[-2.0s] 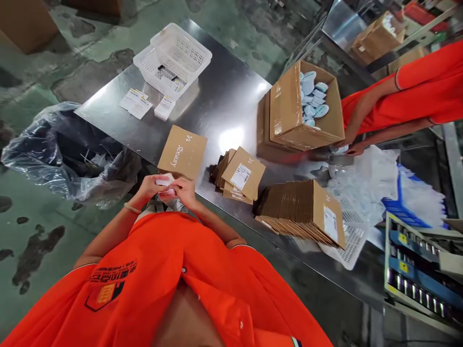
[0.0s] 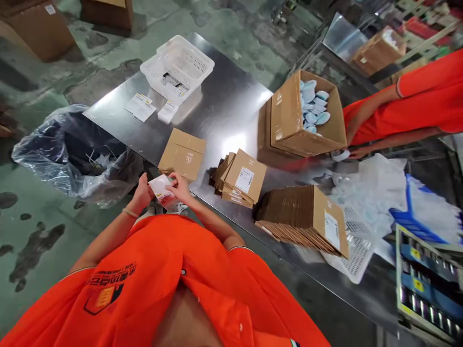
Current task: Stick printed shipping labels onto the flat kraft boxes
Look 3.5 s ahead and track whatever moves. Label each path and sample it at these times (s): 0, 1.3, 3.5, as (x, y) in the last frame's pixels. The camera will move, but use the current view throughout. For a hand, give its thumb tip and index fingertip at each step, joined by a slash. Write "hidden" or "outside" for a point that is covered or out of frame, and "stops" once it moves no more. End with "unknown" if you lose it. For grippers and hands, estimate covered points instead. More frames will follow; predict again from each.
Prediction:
left hand: (152, 171)/(152, 171) (156, 193)/(155, 199) (153, 173)/(152, 172)
right hand: (165, 188)/(166, 181) (183, 152)/(192, 141) (166, 188)/(164, 183)

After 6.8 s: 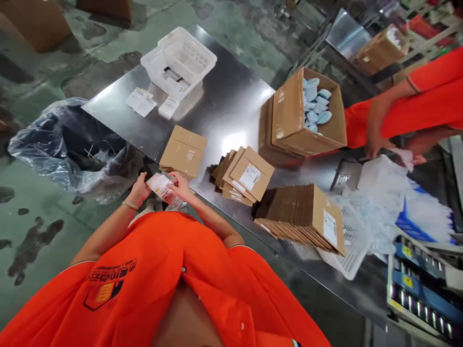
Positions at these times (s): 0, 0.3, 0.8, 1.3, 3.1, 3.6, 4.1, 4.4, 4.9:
strip of shipping labels: (161, 187) (164, 184) (172, 186) (162, 190) (163, 183) (167, 179) (161, 186) (160, 182) (169, 183)
flat kraft box: hidden hidden hidden hidden (183, 151) (183, 151) (183, 151) (183, 152) (222, 148)
white shipping label: hidden hidden (174, 176) (180, 157) (260, 181) stops
white shipping label: hidden hidden hidden hidden hidden (175, 171) (180, 157) (182, 158) (218, 156)
left hand: (153, 166)/(155, 170) (168, 183)/(166, 174) (176, 186)/(174, 181) (159, 186)/(159, 192) (166, 181)/(164, 172) (173, 188)/(171, 184) (160, 183)/(157, 191) (160, 174)/(161, 168) (174, 176)/(174, 173)
right hand: (166, 186)/(165, 179) (167, 180)/(164, 173) (181, 166)/(180, 167) (182, 150)/(188, 140) (163, 177)/(160, 173) (183, 163)/(183, 164) (184, 151)/(191, 140) (195, 158)/(199, 151) (239, 162)/(241, 157)

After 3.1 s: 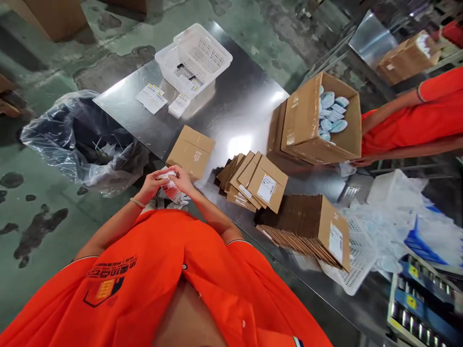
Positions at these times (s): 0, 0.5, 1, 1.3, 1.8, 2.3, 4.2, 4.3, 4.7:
strip of shipping labels: (169, 182) (172, 178) (166, 185) (166, 181) (175, 183) (170, 177) (172, 180) (174, 181) (178, 184)
flat kraft box: (191, 152) (191, 152) (191, 152) (191, 153) (231, 151) (269, 179) (269, 179) (269, 179) hidden
flat kraft box: hidden hidden hidden hidden (192, 152) (192, 152) (195, 152) (216, 151) (265, 177)
white shipping label: hidden (181, 171) (187, 157) (189, 158) (226, 160) (268, 182) (268, 182) (268, 182) hidden
left hand: (172, 181)/(170, 172) (179, 188)/(176, 183) (165, 182)/(162, 190) (166, 172)/(167, 166) (180, 177)/(179, 173) (171, 172)/(165, 162) (179, 168)/(178, 162) unknown
right hand: (169, 177)/(166, 172) (190, 163)/(189, 164) (191, 151)/(199, 141) (202, 159)/(206, 152) (247, 167)/(249, 162) (173, 189)/(176, 189) (206, 162)/(210, 158) (231, 164)/(237, 160) (249, 176)/(253, 171)

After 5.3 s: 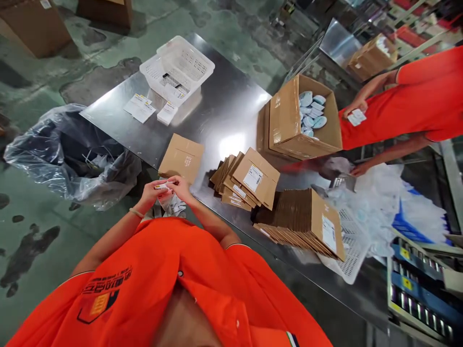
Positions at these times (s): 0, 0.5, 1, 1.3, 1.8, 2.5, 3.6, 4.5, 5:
strip of shipping labels: (164, 189) (172, 186) (153, 194) (161, 186) (171, 190) (163, 193) (150, 195) (172, 189) (166, 197)
flat kraft box: (181, 159) (181, 159) (181, 159) (182, 158) (258, 167) (257, 177) (257, 177) hidden hidden
flat kraft box: hidden hidden hidden hidden (182, 159) (182, 159) (182, 159) (259, 177) (258, 176)
white shipping label: hidden (177, 171) (182, 162) (180, 163) (255, 172) (255, 177) (255, 177) hidden hidden
left hand: (170, 191)/(167, 182) (177, 191)/(174, 188) (155, 186)/(158, 194) (165, 175)/(164, 167) (176, 189)/(172, 183) (166, 190)/(163, 183) (150, 189)/(151, 196) (175, 193)/(174, 181) (157, 178)/(158, 180)
right hand: (165, 184)/(166, 183) (185, 164)/(184, 165) (174, 161)/(181, 149) (195, 167)/(199, 164) (266, 173)/(270, 171) (163, 185)/(164, 183) (173, 164)/(177, 154) (235, 177)/(238, 174) (168, 190)/(170, 185)

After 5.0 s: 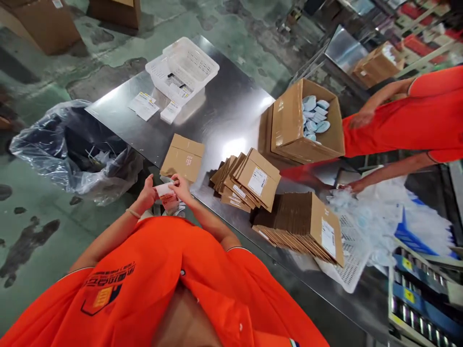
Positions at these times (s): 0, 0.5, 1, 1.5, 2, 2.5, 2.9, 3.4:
strip of shipping labels: (166, 194) (171, 184) (172, 183) (173, 188) (154, 189) (166, 184) (174, 184) (167, 191)
flat kraft box: (182, 158) (182, 158) (182, 158) (182, 158) (182, 158) (186, 156) (259, 174) (259, 177)
white shipping label: hidden hidden hidden (181, 167) (185, 161) (185, 161) (256, 176) (257, 177)
left hand: (158, 175)/(159, 177) (176, 186)/(173, 178) (176, 184)/(173, 177) (178, 194)/(175, 193) (158, 191)/(154, 194) (170, 175)/(169, 171) (178, 192)/(175, 179) unknown
right hand: (168, 187)/(170, 182) (176, 182)/(176, 184) (176, 179)/(177, 181) (192, 157)/(190, 159) (175, 162)/(180, 152) (200, 163)/(205, 159) (252, 176)/(260, 174) (170, 188)/(171, 184)

